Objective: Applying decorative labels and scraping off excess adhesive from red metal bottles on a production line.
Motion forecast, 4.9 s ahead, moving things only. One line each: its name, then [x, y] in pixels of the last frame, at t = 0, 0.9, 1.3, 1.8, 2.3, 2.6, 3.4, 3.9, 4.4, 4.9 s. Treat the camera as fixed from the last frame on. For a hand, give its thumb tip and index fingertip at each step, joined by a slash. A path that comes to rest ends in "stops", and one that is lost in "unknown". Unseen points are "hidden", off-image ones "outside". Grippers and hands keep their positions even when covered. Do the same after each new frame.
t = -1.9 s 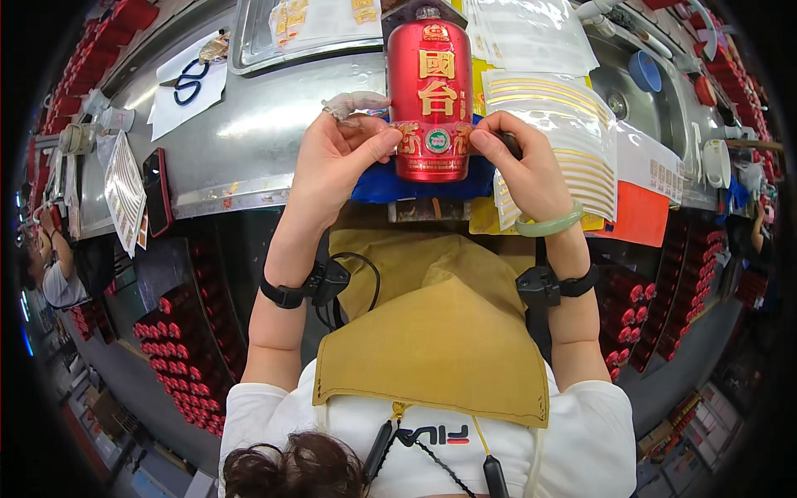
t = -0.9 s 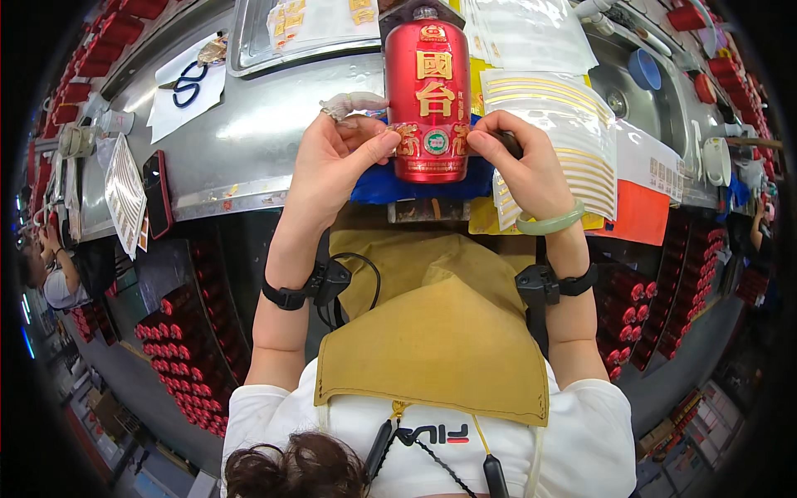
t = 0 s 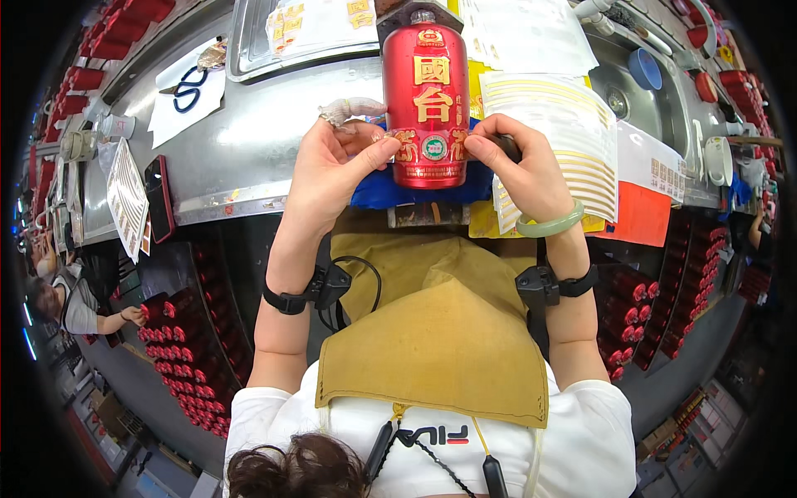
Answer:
dark green scraper card: [507, 147] [522, 161] [509, 144] [517, 136] [527, 125] [498, 144] [506, 100] [415, 154] [469, 95] [419, 175]
gold dragon decal with green seal: [433, 148] [434, 150] [437, 149] [439, 144] [423, 146] [428, 146] [423, 147] [401, 136] [429, 149] [433, 140]
left hand: [394, 143]/[375, 115] [392, 142]/[378, 108] [378, 141]/[367, 109] [440, 209]/[411, 143] [442, 179]/[395, 100] [436, 186]/[388, 103] [442, 183]/[456, 131] [425, 167]/[382, 90] [408, 169]/[369, 97] [423, 174]/[375, 99]
right hand: [467, 141]/[470, 144] [497, 122]/[500, 114] [510, 131]/[507, 114] [433, 181]/[479, 90] [523, 111]/[528, 76] [501, 129]/[510, 117] [517, 105]/[525, 76] [443, 167]/[433, 161] [485, 104]/[481, 90] [448, 175]/[434, 160]

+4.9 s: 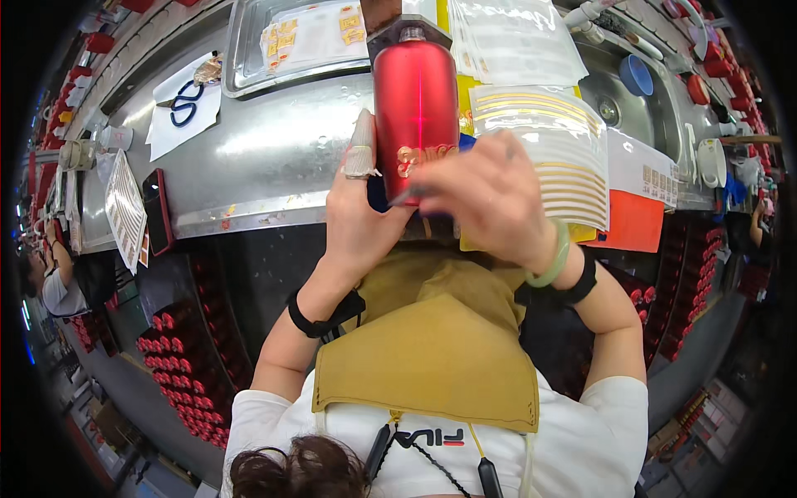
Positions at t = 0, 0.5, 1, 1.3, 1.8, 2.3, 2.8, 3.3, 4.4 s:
red metal bottle: [416, 118] [417, 122] [420, 127] [413, 125] [408, 123] [402, 126] [413, 122] stops
dark green scraper card: [408, 194] [395, 189] [500, 107] [513, 108] [534, 141] [662, 71] [566, 88] [599, 163] [450, 102]
left hand: [414, 191]/[365, 118] [421, 197]/[369, 122] [431, 156]/[384, 93] [416, 156]/[381, 91] [397, 154]/[376, 92] [392, 149]/[372, 95] [397, 154]/[387, 96] [422, 197]/[422, 139] [419, 194]/[361, 124]
right hand: [437, 194]/[422, 180] [429, 194]/[411, 194] [503, 113]/[515, 93] [508, 112]/[524, 94] [528, 143]/[547, 122] [668, 64]/[723, 51] [571, 78]/[593, 47] [605, 156]/[625, 128] [466, 108]/[461, 98]

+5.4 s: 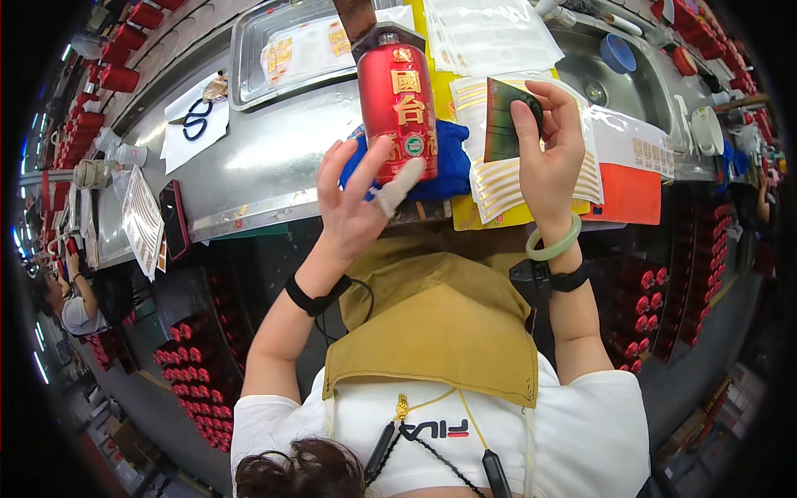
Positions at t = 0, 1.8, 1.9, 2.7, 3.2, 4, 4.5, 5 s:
dark green scraper card: [506, 121] hidden hidden hidden [474, 181] [470, 182] [487, 173] [487, 171]
thin gold strip decal: hidden [496, 152] [495, 152] [414, 180] [416, 177] [421, 176] stops
left hand: [392, 175]/[414, 166] [410, 174]/[358, 114] [410, 174]/[357, 115] [392, 192]/[365, 126] [397, 176]/[365, 127] [403, 185]/[405, 169] [392, 178]/[398, 171] [396, 174]/[397, 167]
right hand: [512, 106]/[525, 88] [502, 144]/[517, 138] [503, 143]/[516, 137] [438, 177]/[443, 176] [433, 176]/[447, 177] [433, 175]/[445, 176] [448, 173]/[463, 173] [450, 170]/[461, 168]

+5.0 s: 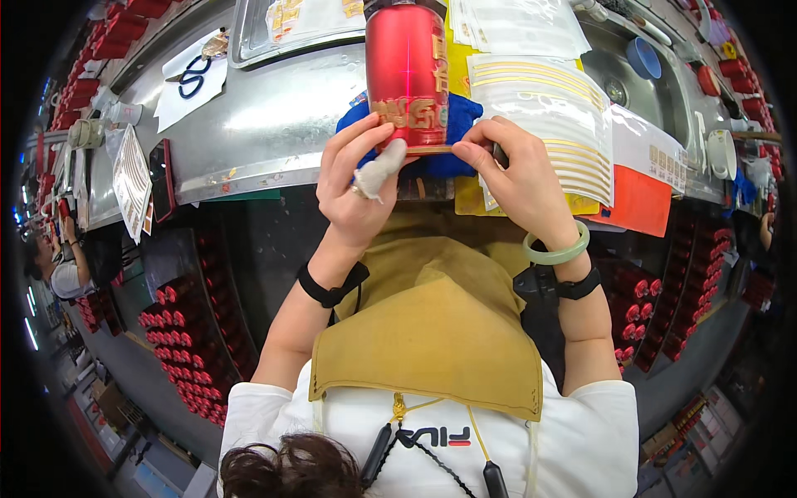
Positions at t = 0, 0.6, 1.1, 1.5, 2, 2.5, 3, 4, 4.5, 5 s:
dark green scraper card: [499, 154] [494, 158] [497, 156] [501, 156] [495, 154] [495, 154] [491, 153] [486, 149] [477, 150] [456, 159]
gold dragon decal with green seal: [411, 113] [422, 116] [408, 118] [411, 115] [404, 112] [397, 112] [390, 109] [441, 109] [426, 114] [424, 125]
thin gold strip decal: [428, 149] [428, 151] [430, 152] [425, 152] [422, 150] [425, 150] [427, 150] [426, 148] [412, 152] [408, 159]
left hand: [398, 146]/[400, 138] [401, 149]/[413, 142] [403, 153]/[421, 145] [392, 149]/[390, 135] [396, 145]/[394, 135] [404, 147]/[404, 132] [406, 147]/[424, 141] [393, 153]/[419, 140] [389, 152]/[382, 132] [391, 162]/[390, 149]
right hand: [459, 148]/[471, 148] [451, 155]/[467, 157] [454, 153]/[471, 154] [456, 153]/[472, 152] [453, 150]/[468, 151] [450, 149]/[466, 151] [448, 148]/[463, 149] [445, 145]/[460, 146] [436, 142]/[452, 149] [422, 152]/[442, 156]

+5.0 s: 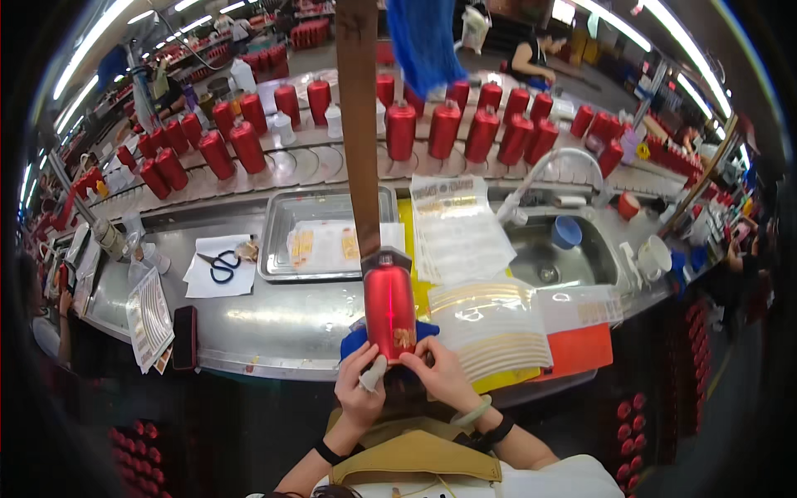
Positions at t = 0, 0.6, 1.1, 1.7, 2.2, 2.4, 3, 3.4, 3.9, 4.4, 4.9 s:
dark green scraper card: [427, 359] [423, 353] [425, 347] [406, 364] [414, 359] [417, 353] [419, 351] [417, 354] [424, 357] [431, 360] [465, 341]
gold dragon decal with green seal: [403, 337] [402, 331] [397, 330] [397, 331] [387, 331] [393, 332] [378, 333] [386, 332] [396, 332] stops
left hand: [381, 364]/[381, 354] [390, 363]/[390, 351] [391, 363]/[409, 349] [386, 352]/[382, 327] [387, 357]/[367, 322] [388, 354]/[377, 323] [385, 355]/[368, 323] [385, 353]/[389, 330] [384, 356]/[376, 331] [390, 360]/[383, 336] [390, 363]/[401, 351]
right hand: [403, 356]/[417, 358] [398, 349]/[412, 352] [432, 339]/[433, 328] [409, 350]/[412, 336] [418, 349]/[424, 340] [418, 349]/[424, 339] [417, 348]/[421, 337] [415, 348]/[419, 338] [427, 350]/[430, 342] [434, 348]/[438, 341] [470, 331]/[473, 323]

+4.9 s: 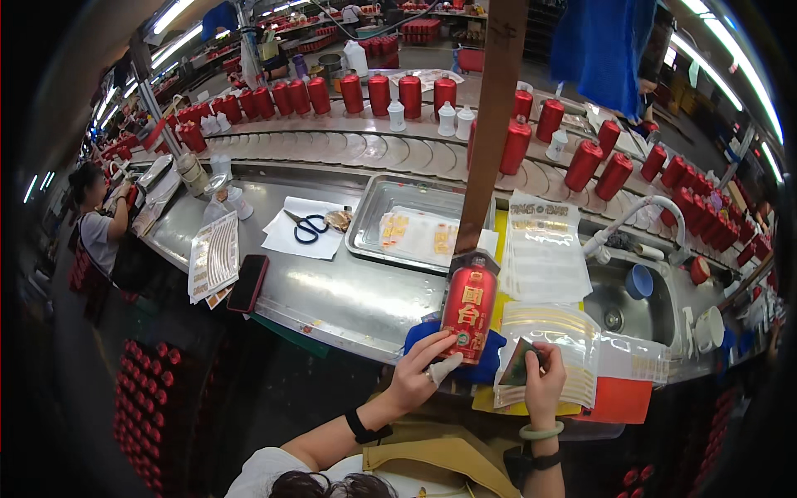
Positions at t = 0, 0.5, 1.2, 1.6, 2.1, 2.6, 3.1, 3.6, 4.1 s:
dark green scraper card: [521, 364] [507, 367] [508, 368] [510, 367] [527, 320] [469, 331] [461, 311] [522, 327] hidden
left hand: [447, 364]/[463, 355] [444, 366]/[465, 355] [453, 366]/[466, 357] [442, 365]/[448, 349] [460, 361]/[449, 307] [462, 359]/[446, 303] [465, 359]/[442, 302] [459, 358]/[451, 299] [452, 355]/[441, 300]
right hand: [528, 354]/[532, 348] [517, 359]/[521, 350] [519, 360]/[524, 351] [521, 360]/[526, 351] [536, 319]/[544, 298] [483, 352]/[471, 342] [476, 317]/[467, 305] [529, 329]/[527, 312] [638, 362]/[648, 340]

